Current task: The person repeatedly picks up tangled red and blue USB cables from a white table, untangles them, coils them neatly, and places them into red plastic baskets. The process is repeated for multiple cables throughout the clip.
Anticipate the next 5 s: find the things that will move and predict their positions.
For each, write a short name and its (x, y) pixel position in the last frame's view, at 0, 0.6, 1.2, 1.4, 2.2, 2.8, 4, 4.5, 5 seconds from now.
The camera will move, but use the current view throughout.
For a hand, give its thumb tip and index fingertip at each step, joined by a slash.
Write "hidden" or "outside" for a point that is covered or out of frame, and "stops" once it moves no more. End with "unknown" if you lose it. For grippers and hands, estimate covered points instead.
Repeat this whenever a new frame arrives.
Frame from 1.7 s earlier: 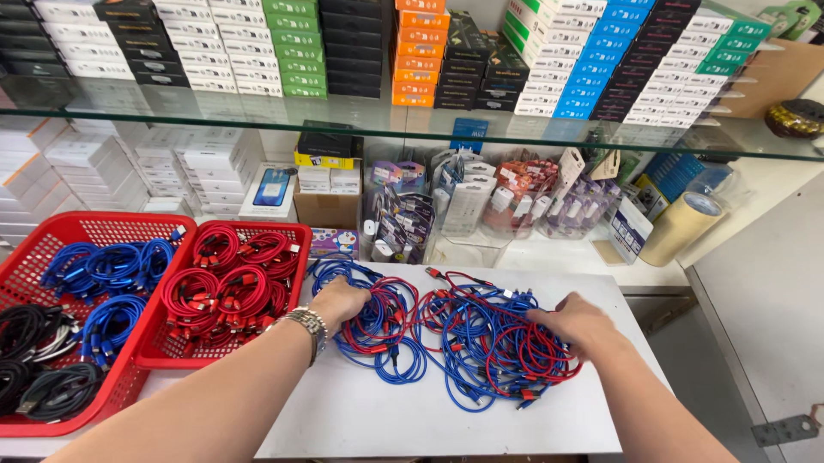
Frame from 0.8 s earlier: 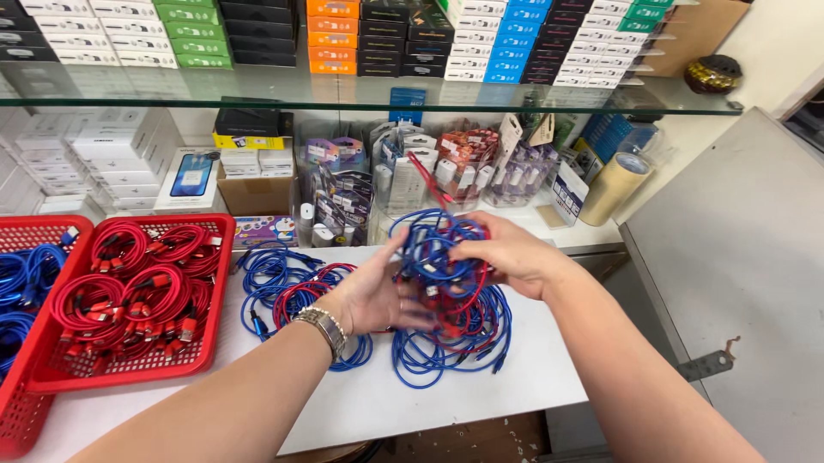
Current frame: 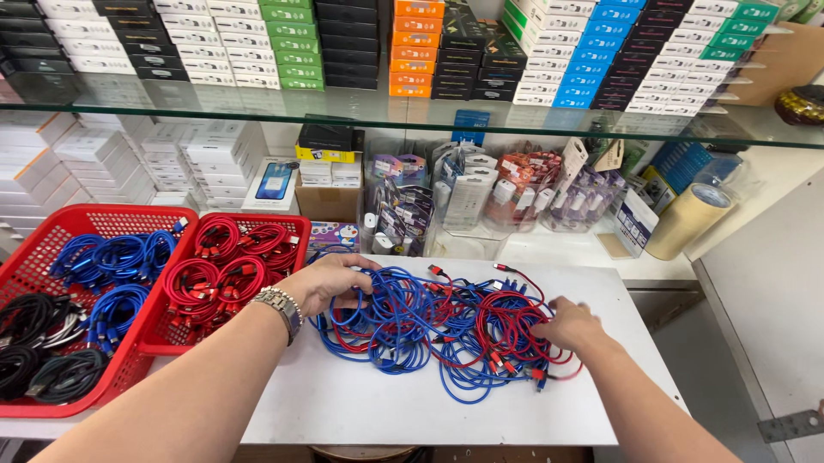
tangled bunch of red and blue cables: (444, 328) (439, 326) (417, 338) stops
blue braided USB cable: hidden (457, 242) (385, 263) (390, 251) (295, 203) (285, 276) (285, 233) (296, 190) (294, 205)
left hand: (370, 287)/(381, 272) (362, 286)/(366, 271) (395, 232)/(404, 233) (392, 247)/(399, 236) (252, 205)/(262, 192) (288, 235)/(303, 242) (258, 216)/(262, 226) (355, 205)/(362, 213) (322, 198)/(332, 203)
right hand: (534, 332)/(554, 303) (479, 228)/(479, 234) (447, 230)/(441, 244) (404, 247)/(404, 240) (384, 233)/(388, 240) (302, 267)/(318, 275) (423, 227)/(427, 242) (379, 248)/(368, 261) (468, 273)/(463, 282)

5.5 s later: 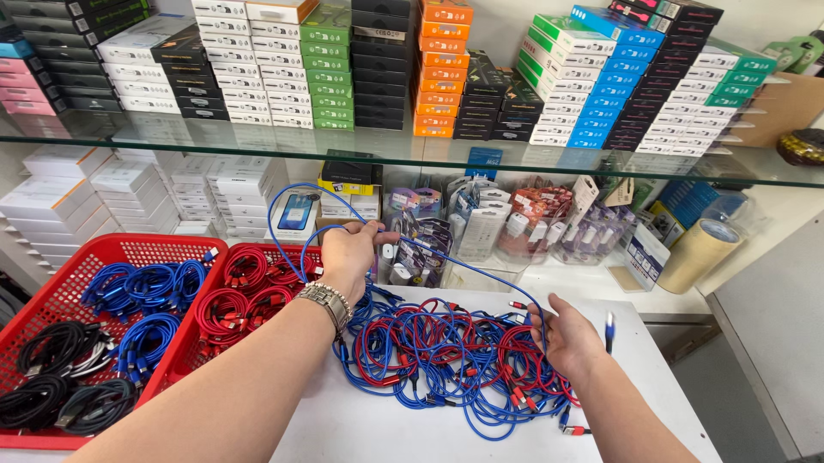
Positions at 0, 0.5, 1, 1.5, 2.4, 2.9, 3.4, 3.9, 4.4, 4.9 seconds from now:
blue braided USB cable: (373, 231) (425, 246) (414, 281) (409, 262) (410, 260) (422, 254) (442, 273) (459, 268) (451, 281) (501, 266)
left hand: (373, 221)/(384, 226) (429, 244)/(436, 254) (448, 260)/(435, 301) (425, 251)/(418, 286) (398, 244)/(403, 262) (418, 199)/(437, 203) (451, 272)/(455, 292) (465, 215)/(479, 231) (452, 267)/(455, 299) (505, 214)/(522, 228)
right hand: (546, 294)/(538, 300) (484, 293)/(467, 293) (437, 293)/(433, 238) (448, 240)/(448, 241) (466, 262)/(451, 277) (425, 306)/(409, 310) (495, 251)/(473, 265) (486, 293)/(471, 298) (490, 263)/(476, 279) (515, 285)/(509, 298)

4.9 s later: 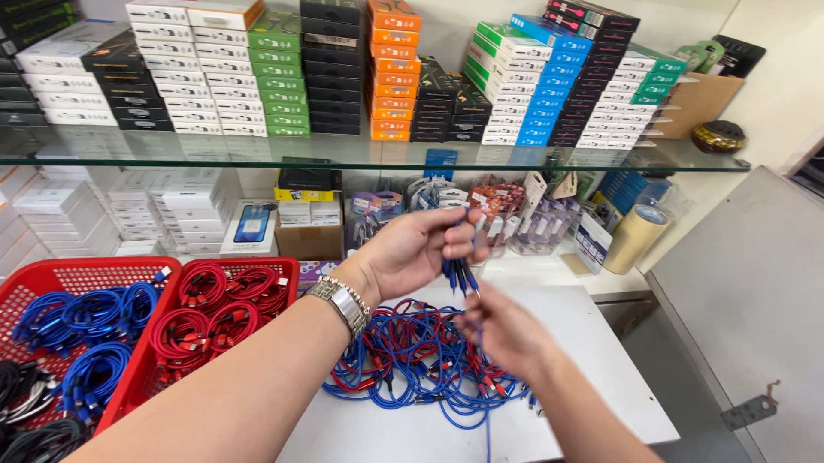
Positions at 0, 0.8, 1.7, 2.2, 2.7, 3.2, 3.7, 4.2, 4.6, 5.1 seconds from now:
blue braided USB cable: (460, 261) (449, 265) (387, 303) (397, 258) (406, 285) (423, 287) (441, 281) (439, 289) (413, 287) (315, 284)
left hand: (460, 211)/(476, 223) (454, 224)/(457, 244) (407, 275)/(391, 297) (415, 232)/(420, 242) (417, 254)/(412, 274) (422, 275)/(420, 282) (429, 268)/(436, 273) (435, 274)/(435, 280) (409, 277)/(408, 276) (294, 285)/(296, 287)
right hand: (475, 278)/(469, 292) (491, 270)/(477, 278) (486, 282)/(478, 291) (387, 336)/(373, 337) (442, 266)/(426, 263) (447, 279)/(432, 274) (466, 283)/(457, 277) (466, 270)/(445, 293) (426, 287)/(416, 261) (328, 281)/(319, 270)

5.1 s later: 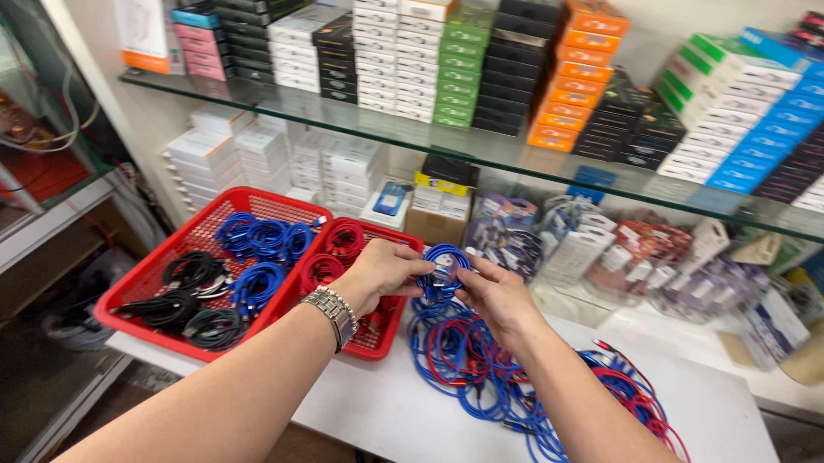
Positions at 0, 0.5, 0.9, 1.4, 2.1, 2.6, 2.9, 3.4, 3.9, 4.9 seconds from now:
tangled bunch of red and blue cables: (502, 379) (502, 379) (502, 379) (502, 379) (502, 379) (502, 379) (502, 379) (502, 379) (539, 374) (563, 396)
blue braided USB cable: (443, 270) (326, 237) (274, 225) (273, 228) stops
blue braided USB cable: hidden hidden hidden hidden hidden hidden hidden hidden (632, 307) (559, 317)
left hand: (432, 266)/(430, 268) (302, 230)/(301, 229) (256, 214)/(251, 214) (251, 212)/(243, 206) (418, 234)/(417, 233) (551, 311)/(551, 313) (573, 333)/(567, 332) (550, 328)/(542, 317) (533, 349)/(530, 315) (553, 302)/(565, 305)
right hand: (461, 272)/(454, 258) (334, 229)/(329, 224) (276, 213)/(280, 201) (276, 209)/(283, 202) (428, 238)/(423, 235) (568, 340)/(566, 335) (575, 407)/(584, 362) (586, 368)/(591, 365) (676, 299)/(667, 303) (596, 301)/(570, 319)

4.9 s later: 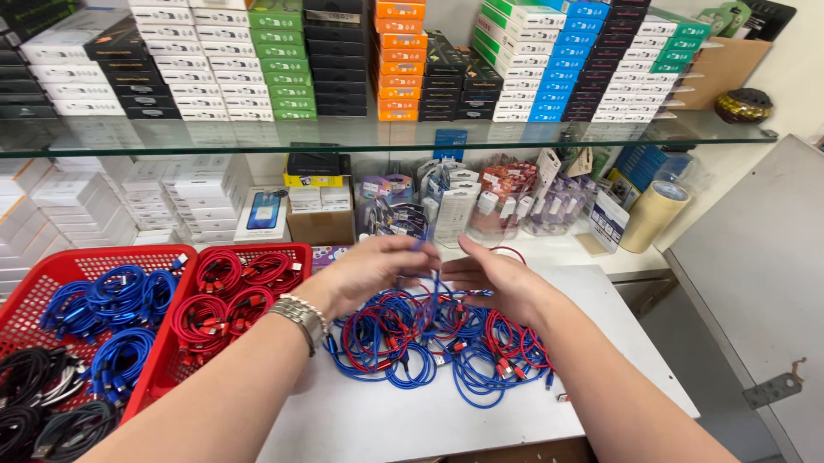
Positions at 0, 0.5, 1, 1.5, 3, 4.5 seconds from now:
blue braided USB cable: (433, 270) (499, 199) (464, 233) (445, 207) (412, 240) (459, 243)
left hand: (422, 258)/(435, 258) (419, 316)/(420, 318) (468, 242)/(462, 250) (446, 229)/(454, 245) (403, 204)/(414, 204) (476, 276)/(470, 257)
right hand: (463, 244)/(449, 267) (509, 184)/(496, 176) (481, 233)/(471, 243) (498, 233)/(485, 237) (481, 307)/(467, 318) (491, 214)/(481, 216)

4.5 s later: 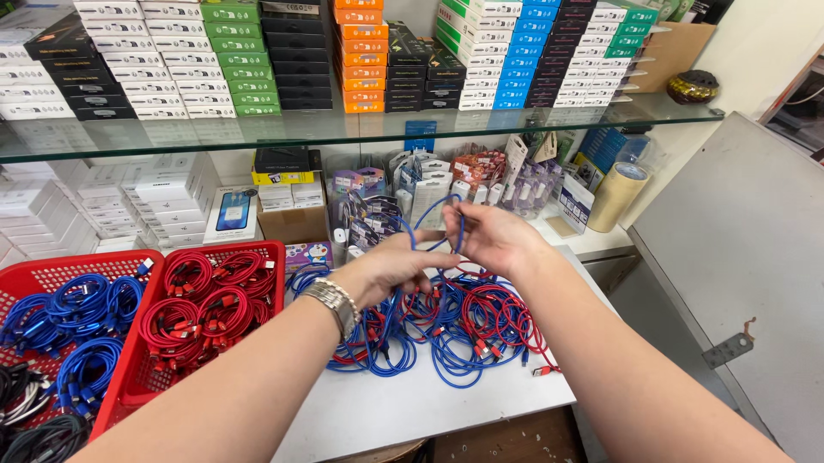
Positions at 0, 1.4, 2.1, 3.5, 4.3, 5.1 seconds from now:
blue braided USB cable: (431, 231) (390, 228) (392, 235) (364, 242) (382, 241) (395, 250)
left hand: (449, 262)/(443, 245) (368, 198)/(377, 206) (395, 199)/(414, 212) (375, 196)/(394, 202) (389, 218)/(394, 244) (395, 222)/(397, 244)
right hand: (461, 202)/(452, 204) (457, 248)/(454, 265) (420, 258)/(432, 223) (381, 241)/(370, 242) (410, 241)/(402, 249) (422, 243)/(411, 256)

